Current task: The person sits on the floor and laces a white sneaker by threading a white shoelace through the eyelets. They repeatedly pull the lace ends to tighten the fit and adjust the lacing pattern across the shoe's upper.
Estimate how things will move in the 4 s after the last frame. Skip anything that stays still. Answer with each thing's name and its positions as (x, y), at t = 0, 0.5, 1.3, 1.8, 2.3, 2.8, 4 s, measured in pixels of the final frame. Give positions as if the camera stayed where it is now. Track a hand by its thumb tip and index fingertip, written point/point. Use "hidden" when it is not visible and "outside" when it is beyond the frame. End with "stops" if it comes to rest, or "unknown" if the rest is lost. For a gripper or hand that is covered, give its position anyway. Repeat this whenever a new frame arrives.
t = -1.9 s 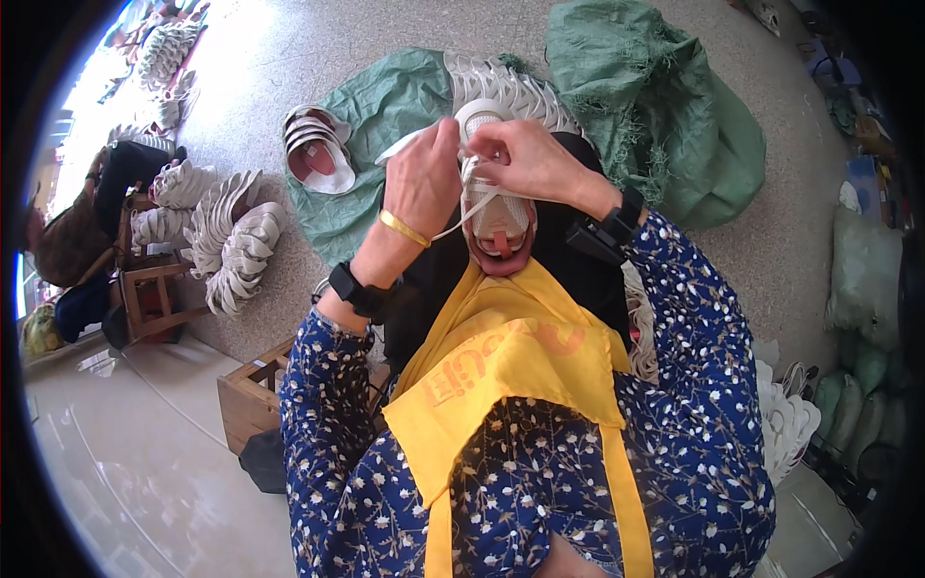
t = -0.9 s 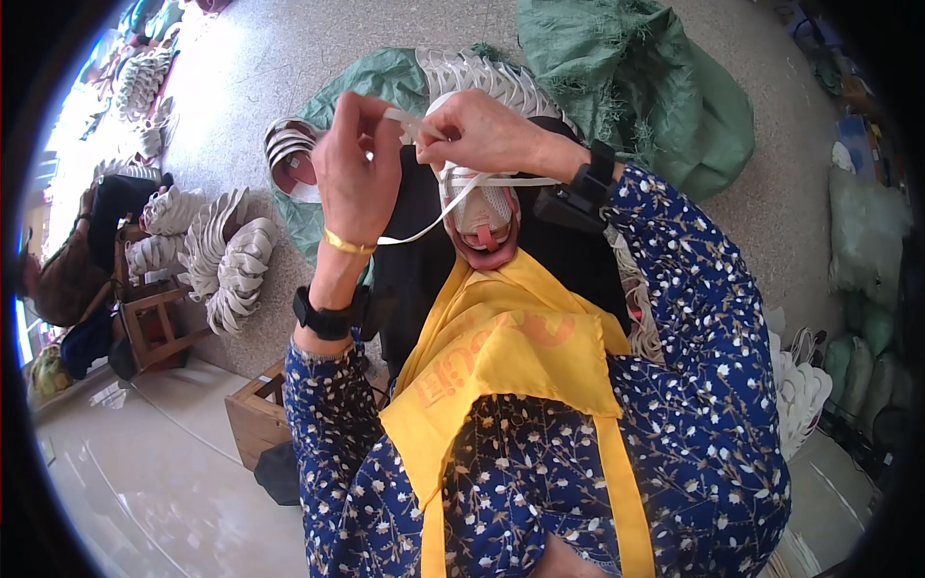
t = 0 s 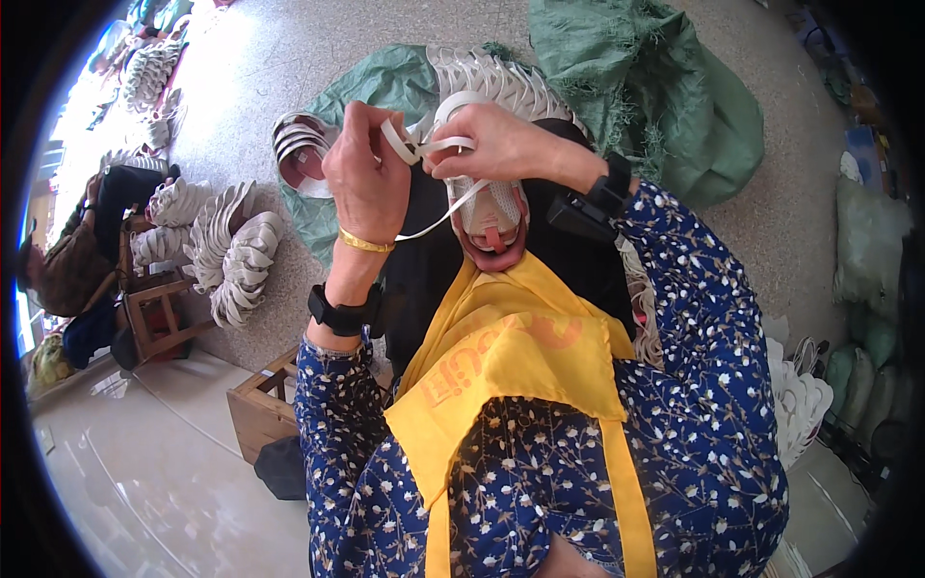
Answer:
white shoelace: (431, 147) (441, 161) (453, 183) (450, 191) (449, 164) (474, 137) (474, 168)
left hand: (390, 122)/(384, 122) (446, 173)/(436, 161) (431, 169)/(421, 174) (408, 175)/(408, 180) (342, 180)/(336, 178) (470, 169)/(468, 158) (464, 187)/(460, 172)
right hand: (437, 174)/(437, 164) (435, 150)/(430, 136) (458, 170)/(452, 161) (457, 172)/(446, 165) (472, 117)/(469, 115) (479, 111)/(480, 110) (479, 172)/(487, 174)

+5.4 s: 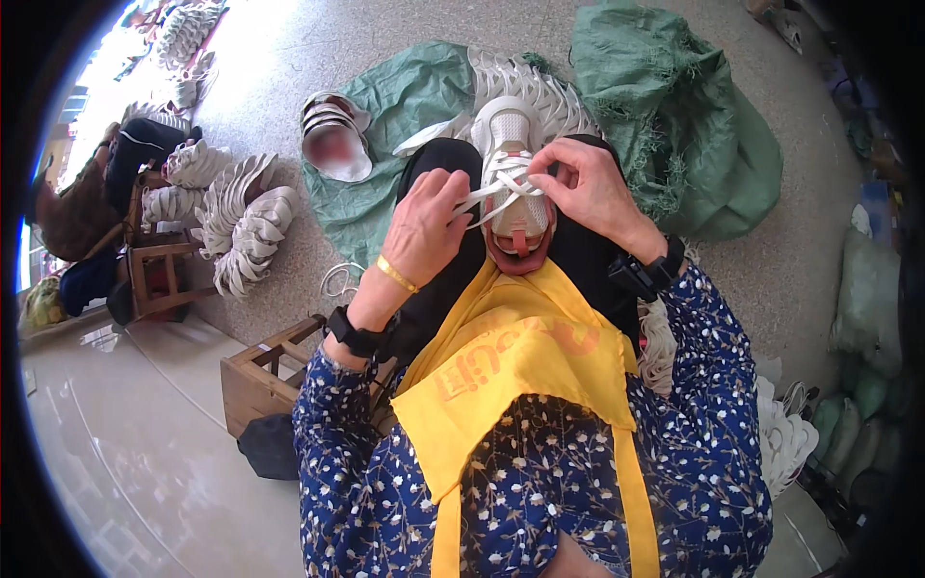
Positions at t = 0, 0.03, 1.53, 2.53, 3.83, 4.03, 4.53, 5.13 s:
white shoelace: (503, 185) (504, 185) (510, 176) (474, 158) (487, 167) (483, 165) (499, 166) (499, 167)
left hand: (464, 211)/(462, 196) (463, 211)/(463, 195) (454, 191)/(458, 176) (339, 182)/(331, 183) (442, 210)/(441, 205) (466, 178)/(463, 175) (476, 174)/(470, 170) (476, 177)/(464, 168)
right hand: (539, 177)/(539, 169) (538, 179)/(538, 170) (556, 149)/(552, 141) (532, 156)/(524, 145) (473, 142)/(449, 119) (521, 180)/(513, 169) (544, 213)/(540, 207) (552, 208)/(550, 200)

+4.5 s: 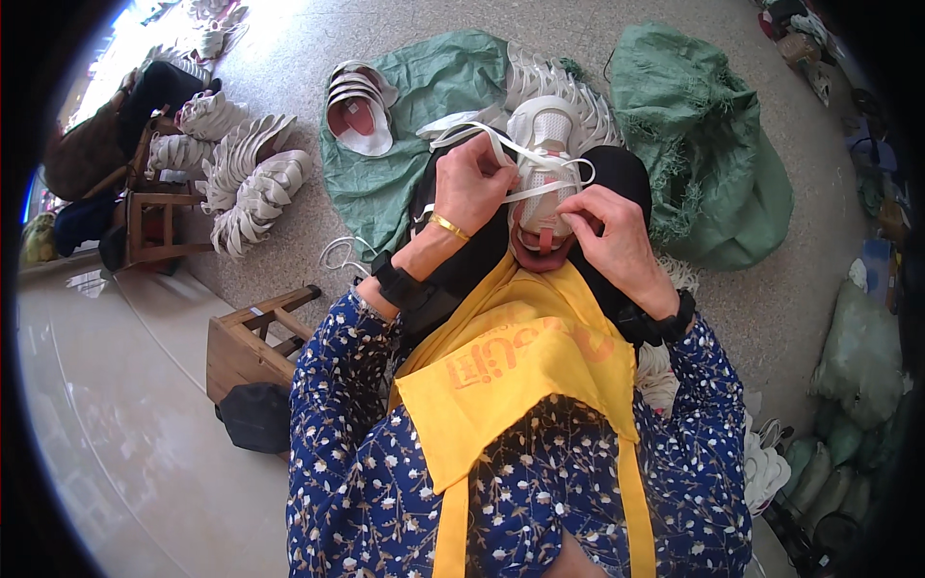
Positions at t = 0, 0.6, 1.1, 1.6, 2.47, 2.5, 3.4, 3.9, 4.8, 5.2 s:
white shoelace: (532, 163) (532, 163) (519, 153) (514, 147) (557, 185) (558, 186) (546, 180) (557, 189) (551, 179) (550, 181)
left hand: (508, 166)/(503, 162) (508, 169)/(498, 159) (505, 166)/(494, 161) (505, 171)/(495, 164) (520, 186)/(503, 178) (519, 186)/(502, 178) (500, 168)/(502, 159) (522, 188)/(523, 179) (517, 211)/(506, 201) (517, 208)/(503, 197)
right hand: (573, 216)/(569, 209) (581, 212)/(580, 204) (535, 181)/(537, 178) (528, 178)/(533, 174) (715, 244)/(720, 249) (739, 254)/(743, 260) (593, 206)/(600, 209) (660, 255)/(662, 265) (567, 171)/(566, 153) (576, 193)/(583, 171)

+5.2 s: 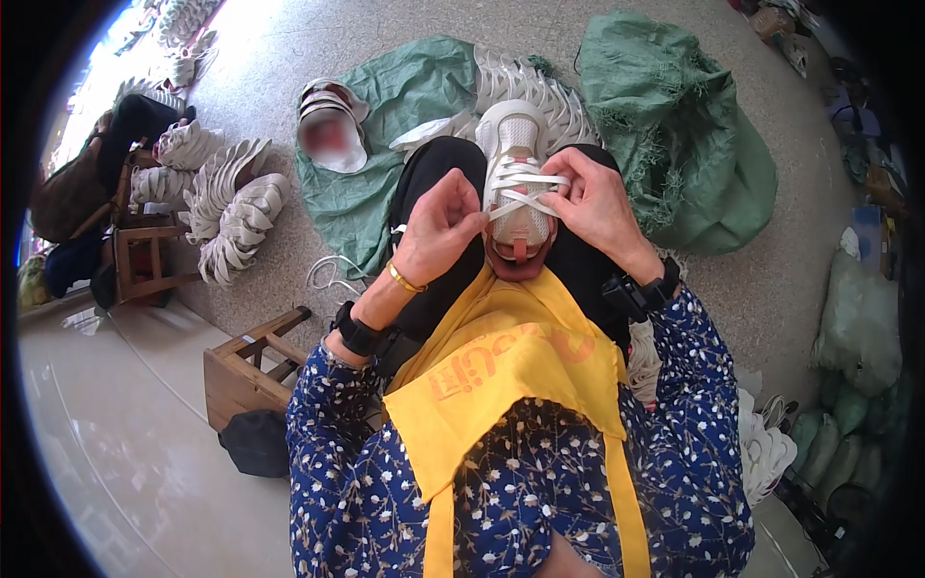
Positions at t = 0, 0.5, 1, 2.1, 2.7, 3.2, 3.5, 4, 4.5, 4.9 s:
white shoelace: (519, 186) (511, 196) (517, 194) (519, 192) (560, 203) (545, 186) (535, 187) (535, 180) stops
left hand: (488, 217)/(473, 208) (436, 230)/(420, 223) (438, 225)/(426, 221) (433, 228)/(428, 225) (474, 224)/(470, 225) (511, 232)/(502, 225) (503, 201)/(499, 189) (505, 185)/(501, 178) stops
right hand: (546, 196)/(552, 173) (552, 207)/(560, 201) (557, 204)/(568, 209) (548, 128)/(550, 117) (640, 198)/(653, 219) (529, 232)/(526, 224) (546, 203)/(554, 200) (548, 199)/(553, 198) (546, 203)/(551, 203) (542, 206)/(548, 205)

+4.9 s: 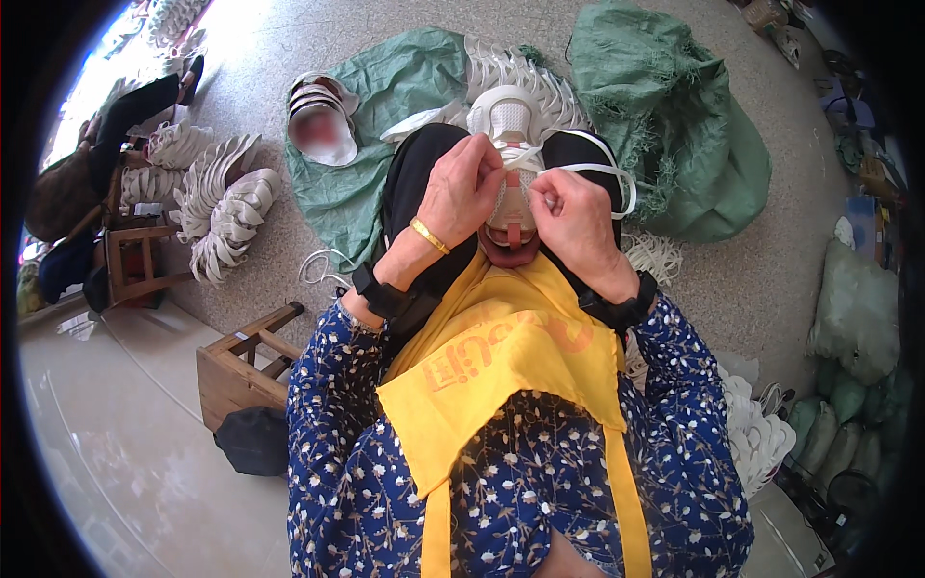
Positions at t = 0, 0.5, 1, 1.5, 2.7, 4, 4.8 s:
white shoelace: (526, 163) (525, 163) (523, 162) (519, 163) (474, 181) (513, 169) (466, 163)
right hand: (535, 190)/(541, 190) (532, 189)/(541, 189) (528, 182)/(534, 185) (515, 173)/(517, 185) (522, 161)/(520, 151) (631, 206)/(623, 203) (521, 203)/(522, 201)

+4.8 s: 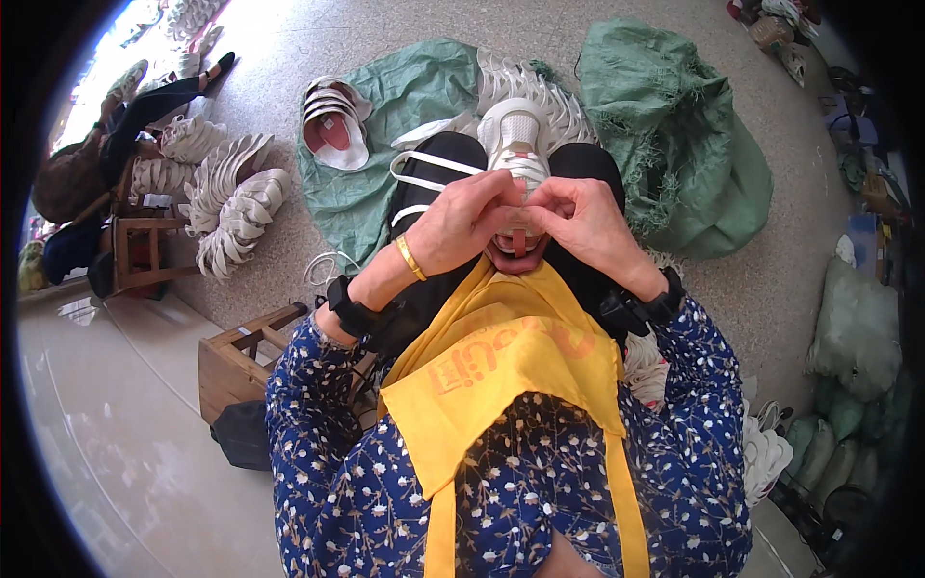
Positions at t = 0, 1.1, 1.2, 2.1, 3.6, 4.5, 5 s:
white shoelace: (477, 171) (503, 176) (503, 175) (508, 174) (465, 152) (453, 153) (451, 151)
left hand: (508, 207)/(515, 200) (494, 190)/(489, 187) (493, 189)/(488, 186) (500, 188)/(494, 183) (512, 190)/(512, 184) (513, 189)/(505, 175) (511, 189)/(504, 178)
right hand: (529, 212)/(529, 210) (540, 195)/(533, 184) (540, 194)/(533, 184) (537, 193)/(531, 183) (536, 188)/(535, 186) stops

